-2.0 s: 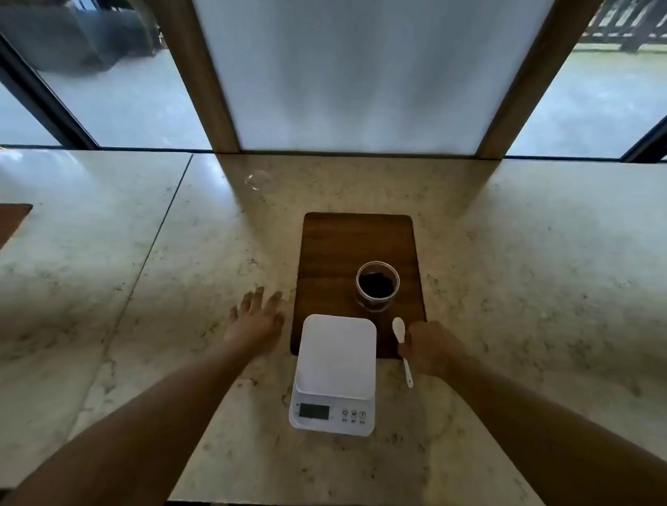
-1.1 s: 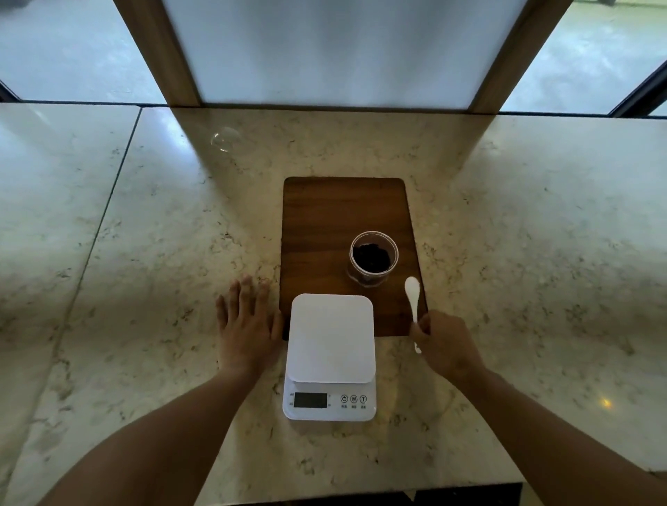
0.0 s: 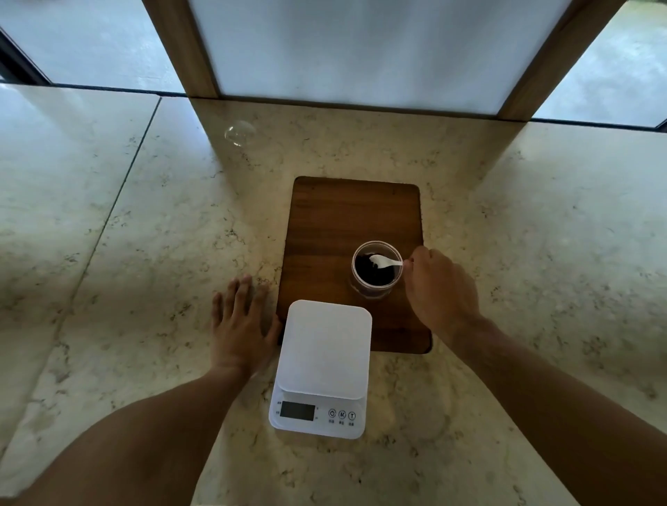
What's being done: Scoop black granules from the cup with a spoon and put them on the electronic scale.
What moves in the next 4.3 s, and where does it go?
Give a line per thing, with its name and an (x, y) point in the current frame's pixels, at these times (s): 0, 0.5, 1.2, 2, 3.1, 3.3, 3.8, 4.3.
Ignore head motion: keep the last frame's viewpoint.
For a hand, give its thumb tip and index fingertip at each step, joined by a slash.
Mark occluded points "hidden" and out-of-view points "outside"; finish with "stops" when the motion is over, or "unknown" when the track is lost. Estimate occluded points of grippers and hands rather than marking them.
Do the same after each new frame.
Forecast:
white plastic spoon: (390, 262) (384, 267) (387, 274) (390, 272) (351, 344) (352, 341) (351, 334) (393, 274)
right hand: (407, 260)/(417, 267) (401, 263)/(412, 275) (408, 265)/(410, 289) (416, 269)/(412, 295) (379, 342)/(383, 368) (380, 341)/(385, 365) (381, 338)/(384, 355) (416, 287)/(415, 302)

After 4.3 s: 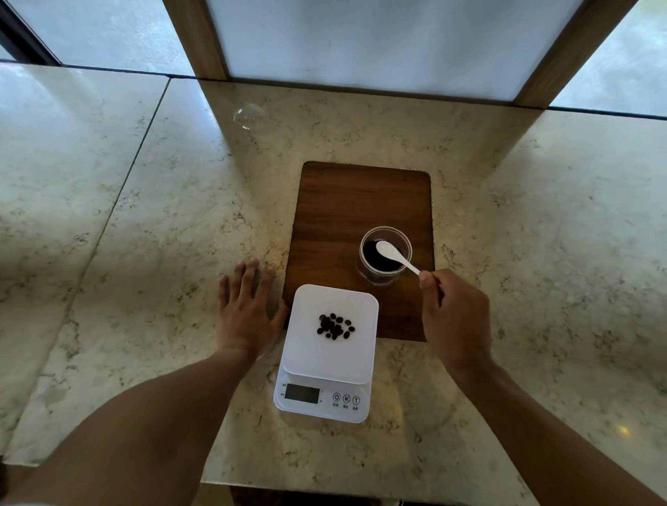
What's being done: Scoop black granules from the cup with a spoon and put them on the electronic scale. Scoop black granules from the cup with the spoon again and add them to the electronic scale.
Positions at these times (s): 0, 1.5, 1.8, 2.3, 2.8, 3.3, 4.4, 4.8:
white plastic spoon: (401, 260) (394, 252) (391, 256) (389, 265) (393, 260) (397, 258) (375, 287) (362, 318)
right hand: (425, 273)/(424, 289) (410, 249)/(420, 261) (410, 249)/(416, 265) (404, 252)/(411, 271) (417, 254)/(417, 279) (419, 252)/(413, 275) (408, 283)/(405, 311) (391, 316)/(391, 340)

